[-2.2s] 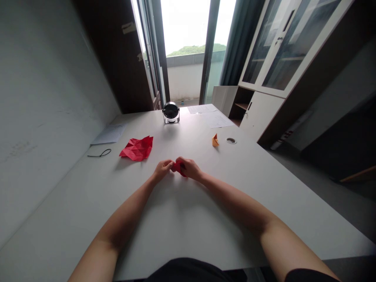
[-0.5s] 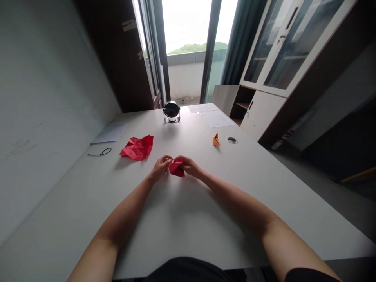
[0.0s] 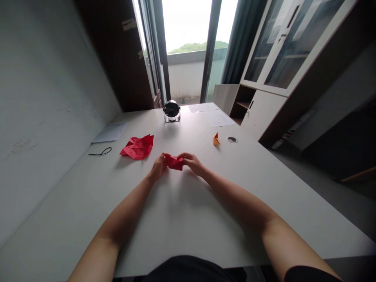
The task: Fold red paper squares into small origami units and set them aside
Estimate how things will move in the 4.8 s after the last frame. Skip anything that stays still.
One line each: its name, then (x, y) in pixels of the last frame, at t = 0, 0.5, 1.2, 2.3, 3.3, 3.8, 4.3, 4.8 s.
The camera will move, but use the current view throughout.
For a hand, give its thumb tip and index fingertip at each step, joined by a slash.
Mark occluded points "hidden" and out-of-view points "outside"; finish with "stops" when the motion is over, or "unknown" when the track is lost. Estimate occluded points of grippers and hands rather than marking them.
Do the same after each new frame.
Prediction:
left hand: (165, 153)/(170, 156) (166, 154)/(173, 157) (170, 157)/(171, 159) (174, 160)/(171, 157) (175, 160)/(173, 158) (175, 161)/(174, 162) (171, 158)/(171, 158) (175, 162)/(174, 160)

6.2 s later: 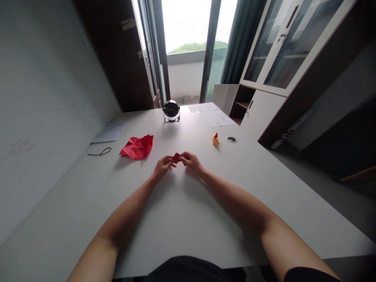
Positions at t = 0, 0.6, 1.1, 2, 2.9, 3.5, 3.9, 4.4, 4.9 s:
left hand: (175, 161)/(175, 159) (174, 161)/(175, 162) (172, 159)/(174, 162) (173, 160)/(176, 162) (174, 160)/(174, 163) (173, 160)/(172, 160) (175, 162)/(174, 162) (172, 160)/(173, 161) (165, 155)/(164, 155)

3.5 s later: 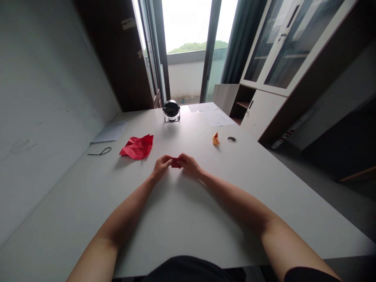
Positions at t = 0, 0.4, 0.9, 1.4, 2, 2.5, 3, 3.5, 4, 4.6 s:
small red origami boat: (176, 163) (176, 164) (176, 164) (173, 159) (174, 160) (175, 161) (177, 161) (178, 163) (177, 161) (196, 149)
left hand: (173, 160)/(172, 160) (175, 162)/(174, 162) (172, 160)/(173, 161) (165, 155)/(164, 155) (167, 156)/(166, 157) (169, 157)/(170, 158) (169, 159)/(173, 160) (175, 165)/(176, 166) (171, 163)/(173, 162) (169, 161)/(171, 161)
right hand: (178, 162)/(179, 162) (178, 162)/(177, 163) (180, 159)/(179, 162) (185, 160)/(185, 161) (180, 164)/(179, 161) (178, 163)/(180, 164) (177, 163)/(179, 165) (177, 166)/(182, 169) (183, 163)/(185, 165) (201, 154)/(203, 155)

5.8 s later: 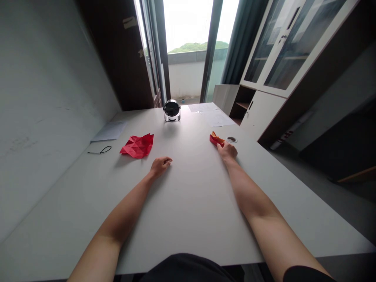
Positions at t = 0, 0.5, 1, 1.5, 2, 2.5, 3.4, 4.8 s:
creased red paper square: (137, 146) (137, 146) (137, 146) (147, 144) (172, 153) (177, 159) stops
left hand: (170, 162)/(172, 162) (154, 152)/(153, 150) (141, 152)/(139, 149) (156, 151)/(158, 145) (171, 161)/(173, 156) (173, 162)/(174, 157) (168, 162)/(167, 153) (164, 155)/(164, 154)
right hand: (218, 144)/(222, 146) (221, 141)/(222, 142) (203, 147)/(205, 150) (197, 150)/(199, 153) (193, 150)/(195, 153) (182, 159)/(180, 156) (184, 164)/(181, 156) (189, 152)/(189, 153)

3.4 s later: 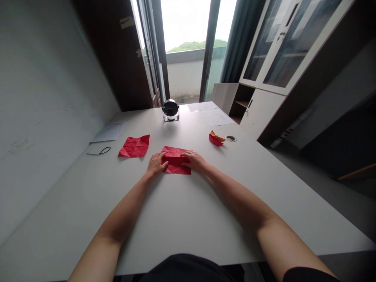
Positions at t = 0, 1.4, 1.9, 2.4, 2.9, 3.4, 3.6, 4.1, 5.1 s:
left hand: (167, 162)/(166, 153) (163, 155)/(163, 154) (176, 167)/(180, 164) (173, 166)/(175, 156) (173, 166)/(176, 160) (176, 168)/(177, 162) (175, 167)/(176, 162) (176, 169)/(176, 155) (166, 155)/(164, 147)
right hand: (183, 164)/(181, 156) (188, 152)/(188, 153) (187, 153)/(187, 152) (181, 161)/(178, 160) (182, 161)/(184, 164) (182, 164)/(179, 164) (183, 162)/(181, 162) (180, 163)/(179, 158) (180, 161)/(180, 160)

